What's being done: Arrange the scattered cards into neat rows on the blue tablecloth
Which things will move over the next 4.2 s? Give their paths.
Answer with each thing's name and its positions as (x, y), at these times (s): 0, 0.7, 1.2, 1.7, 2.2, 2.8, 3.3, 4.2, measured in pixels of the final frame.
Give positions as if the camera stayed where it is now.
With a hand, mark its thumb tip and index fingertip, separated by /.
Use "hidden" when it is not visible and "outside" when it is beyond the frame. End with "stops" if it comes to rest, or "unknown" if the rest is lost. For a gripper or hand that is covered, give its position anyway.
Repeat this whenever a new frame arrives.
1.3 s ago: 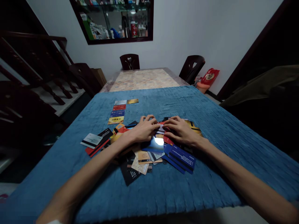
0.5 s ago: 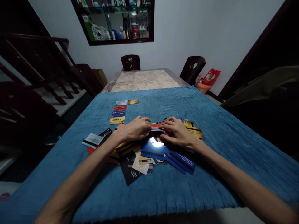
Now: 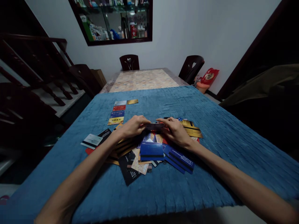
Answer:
pale lavender card: (155, 127) (153, 126) (153, 125) (150, 124) (141, 118) (121, 103) (115, 99) (115, 102)
left hand: (144, 126)/(151, 127) (146, 126)/(154, 119) (147, 126)/(154, 120) (148, 128)/(154, 117) (142, 124)/(147, 114) (123, 112)/(125, 106) (116, 106)/(118, 103) (115, 108)/(118, 106)
right hand: (162, 128)/(155, 121) (163, 129)/(156, 120) (163, 128)/(156, 118) (161, 127)/(158, 117) (156, 123)/(153, 114) (135, 110)/(133, 104) (126, 104)/(124, 103) (125, 105)/(124, 105)

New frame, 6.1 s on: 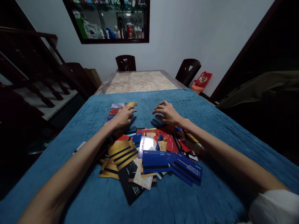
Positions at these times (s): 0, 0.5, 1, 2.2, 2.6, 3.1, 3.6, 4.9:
red card with white text: hidden (166, 130) (162, 131) (154, 124) (152, 121) (154, 119) (156, 123) (155, 122)
left hand: (132, 117)/(137, 112) (161, 136)/(165, 133) (161, 140)/(159, 139) (149, 130)/(151, 125) (147, 126)/(149, 121) (149, 123)/(150, 121) (152, 120)/(148, 128) (147, 121)/(151, 122)
right hand: (155, 116)/(152, 115) (171, 127)/(168, 128) (167, 134)/(163, 131) (162, 129)/(158, 126) (161, 125)/(156, 123) (162, 121)/(157, 119) (163, 120)/(159, 120) (161, 126)/(158, 117)

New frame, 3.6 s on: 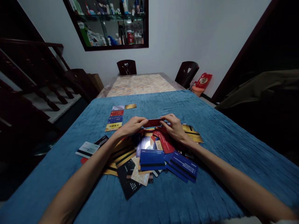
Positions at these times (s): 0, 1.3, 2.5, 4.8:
red card with white text: (153, 123) (152, 123) (146, 117) (130, 103)
left hand: (149, 121)/(146, 128) (145, 122)/(149, 122) (140, 123)/(143, 113) (128, 105)/(130, 103)
right hand: (160, 121)/(157, 121) (158, 126)/(156, 117) (153, 122)/(151, 113) (134, 104)/(132, 104)

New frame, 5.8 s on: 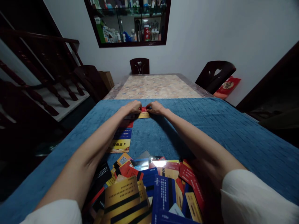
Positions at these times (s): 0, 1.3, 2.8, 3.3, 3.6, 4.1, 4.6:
gold card with black stripe: hidden hidden (259, 197) (268, 203) (265, 204) (239, 199) (229, 191)
left hand: (139, 112)/(140, 112) (142, 113)/(143, 115) (230, 187)/(232, 181) (253, 206)/(240, 196) (248, 205)/(235, 197) (222, 204)/(214, 193) (207, 188)/(206, 194)
right hand: (147, 110)/(145, 109) (155, 110)/(151, 109) (253, 173)/(239, 164) (269, 212)/(244, 178) (262, 210)/(241, 179) (244, 209)/(225, 181) (237, 201)/(221, 185)

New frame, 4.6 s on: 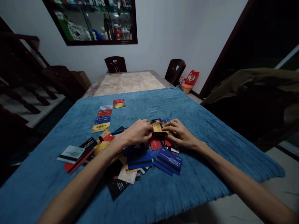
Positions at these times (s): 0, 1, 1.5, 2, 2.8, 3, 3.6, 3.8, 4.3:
gold card with black stripe: (158, 129) (158, 127) (155, 123) (149, 122) (144, 127) (144, 126) (143, 125) (142, 123) (138, 118)
left hand: (151, 132)/(152, 136) (146, 128)/(152, 129) (145, 124)/(152, 123) (144, 123)/(147, 123) (136, 128)/(139, 129) (135, 128)/(138, 128) (135, 126)/(137, 126) (134, 125)/(139, 122) (130, 122)/(134, 116)
right hand: (165, 135)/(160, 131) (165, 129)/(163, 131) (160, 120)/(157, 119) (149, 123)/(147, 121) (155, 127)/(149, 123) (153, 127)/(148, 121) (149, 127)/(146, 119) (149, 127)/(145, 118) (145, 122)/(142, 113)

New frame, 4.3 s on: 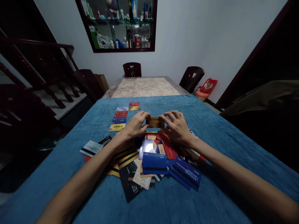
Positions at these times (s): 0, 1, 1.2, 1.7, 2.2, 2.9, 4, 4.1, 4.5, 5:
gold card with black stripe: (155, 122) (137, 111) (136, 109) stops
left hand: (146, 125)/(151, 119) (132, 117)/(134, 113) (131, 114)/(133, 111) (130, 111)/(131, 109) (130, 111)/(132, 111) (130, 111)/(132, 111) (135, 127)/(138, 125) (135, 129)/(139, 128) (131, 147)/(135, 147) (128, 154)/(134, 155)
right hand: (162, 126)/(158, 118) (143, 117)/(141, 111) (141, 113)/(140, 109) (139, 111)/(139, 108) (139, 111)/(139, 109) (139, 111)/(139, 109) (146, 126)/(144, 126) (145, 133)/(143, 132) (138, 182)/(132, 170) (138, 200)/(127, 175)

